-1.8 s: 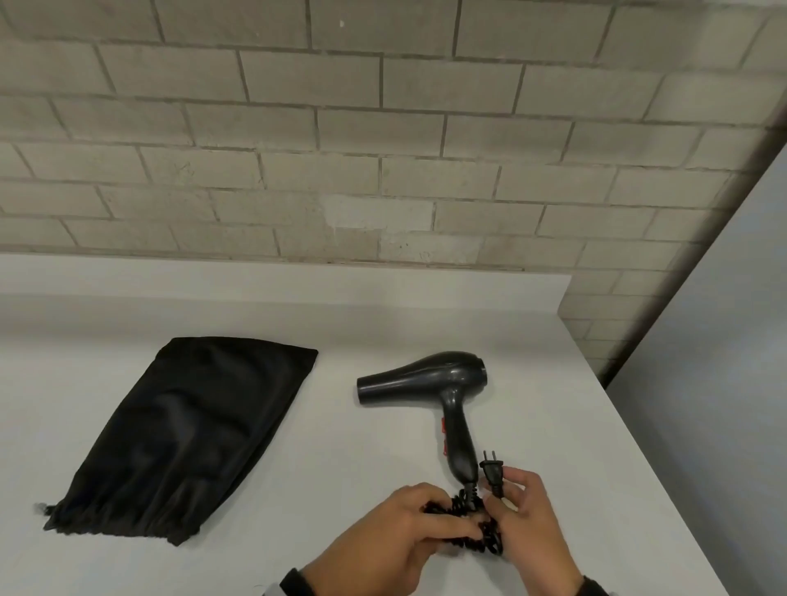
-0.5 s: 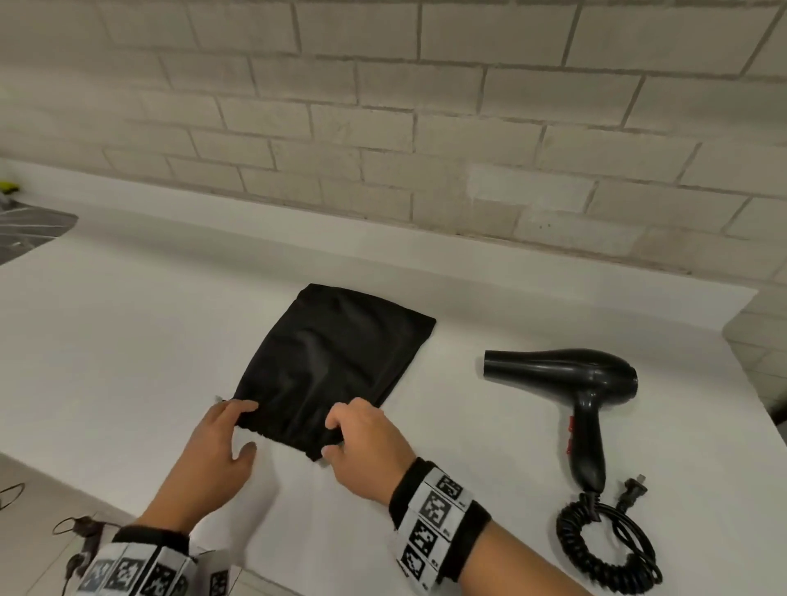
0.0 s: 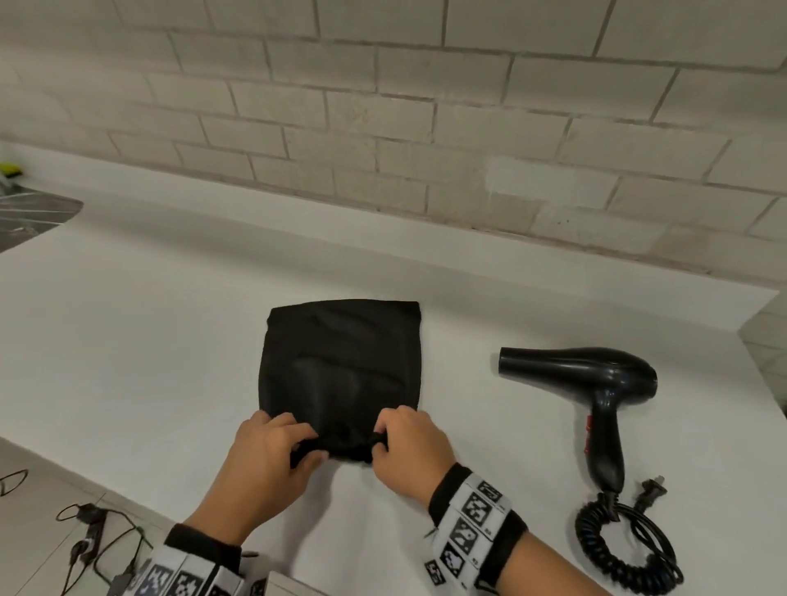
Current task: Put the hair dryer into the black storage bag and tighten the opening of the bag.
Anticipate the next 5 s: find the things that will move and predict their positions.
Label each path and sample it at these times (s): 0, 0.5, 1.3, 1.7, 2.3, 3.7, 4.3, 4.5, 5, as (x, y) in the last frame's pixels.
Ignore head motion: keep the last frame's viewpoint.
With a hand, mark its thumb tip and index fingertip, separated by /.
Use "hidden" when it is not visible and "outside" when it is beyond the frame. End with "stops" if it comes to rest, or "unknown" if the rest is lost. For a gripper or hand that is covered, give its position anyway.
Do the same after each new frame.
black hair dryer with coiled cord: (601, 393) (601, 393) (601, 393) (606, 385) (705, 410) (588, 478) (561, 511) (558, 502) (569, 521)
black drawstring storage bag: (342, 375) (406, 391) (453, 396) (450, 382) (444, 359) (497, 376) (553, 388) (545, 388) (540, 389)
left hand: (327, 460)/(323, 451) (385, 481)/(416, 458) (474, 459)/(485, 399) (476, 441)/(484, 384) (512, 377)/(500, 332) (572, 402)/(648, 412) (543, 506)/(598, 461) (531, 496)/(569, 443) (533, 587)/(591, 517)
right hand: (378, 437)/(377, 436) (499, 480)/(468, 434) (609, 462)/(656, 483) (585, 447)/(603, 452) (688, 495)/(691, 487) (560, 485)/(565, 455) (559, 461)/(555, 441) (563, 525)/(566, 442) (559, 476)/(578, 439)

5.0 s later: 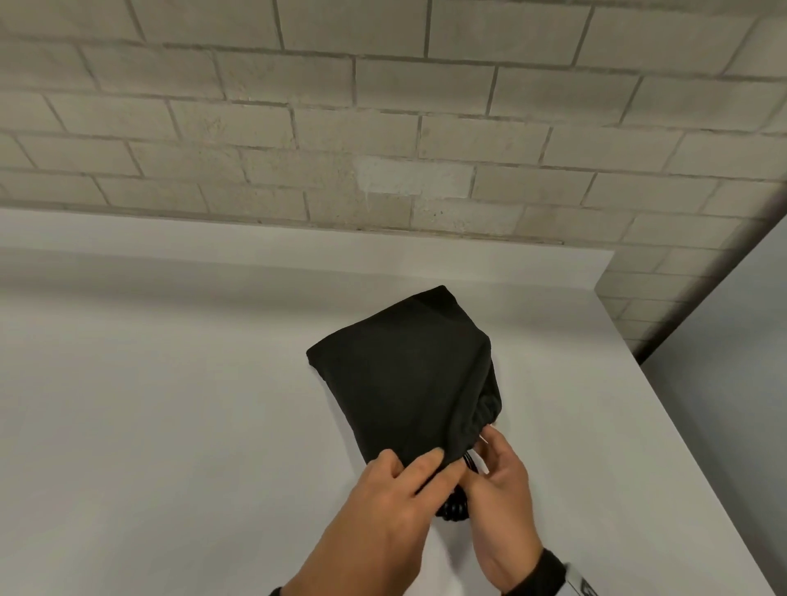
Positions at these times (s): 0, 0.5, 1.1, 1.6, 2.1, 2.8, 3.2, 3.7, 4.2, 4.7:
black hair dryer with coiled cord: (455, 498) (419, 445) hidden hidden hidden hidden hidden hidden hidden hidden
black drawstring storage bag: (409, 379) (402, 363) (391, 368) (391, 371) (396, 387) (414, 401) (417, 410) stops
left hand: (429, 572)/(472, 488) (416, 474)/(420, 417) (347, 451)/(378, 440) (361, 452)/(360, 436) (423, 491)/(380, 447) (433, 477)/(388, 458) (383, 516)/(340, 465) (363, 505)/(343, 484) (312, 524)/(317, 492) (244, 514)/(265, 511)
right hand: (446, 456)/(457, 417) (426, 451)/(433, 411) (419, 440)/(429, 420) (438, 450)/(439, 439) (464, 473)/(465, 455) (456, 518)/(470, 492) (486, 539)/(510, 531) (481, 532)/(490, 528) (517, 524)/(525, 534) (569, 531)/(573, 532)

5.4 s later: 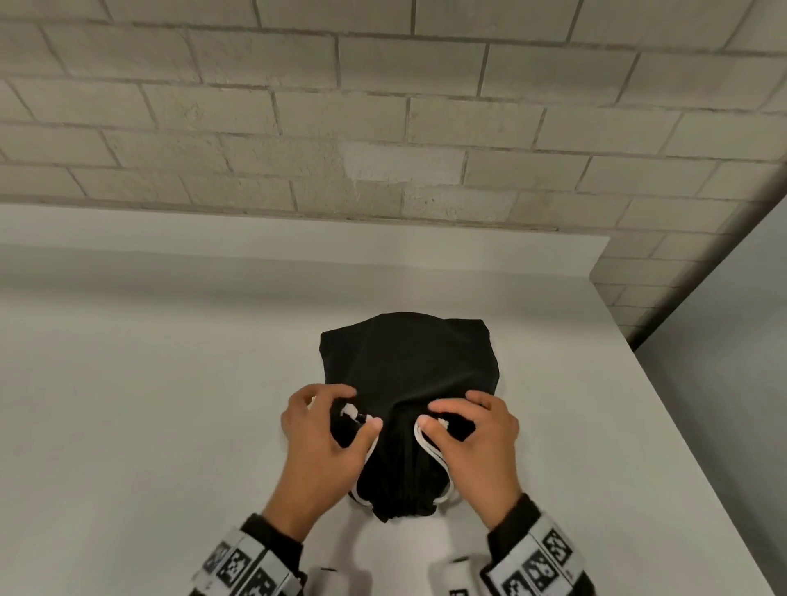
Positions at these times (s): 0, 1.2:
black drawstring storage bag: (407, 399) (320, 297)
left hand: (380, 422)/(357, 396) (304, 319)/(295, 303)
right hand: (418, 425)/(430, 406) (310, 291)/(333, 299)

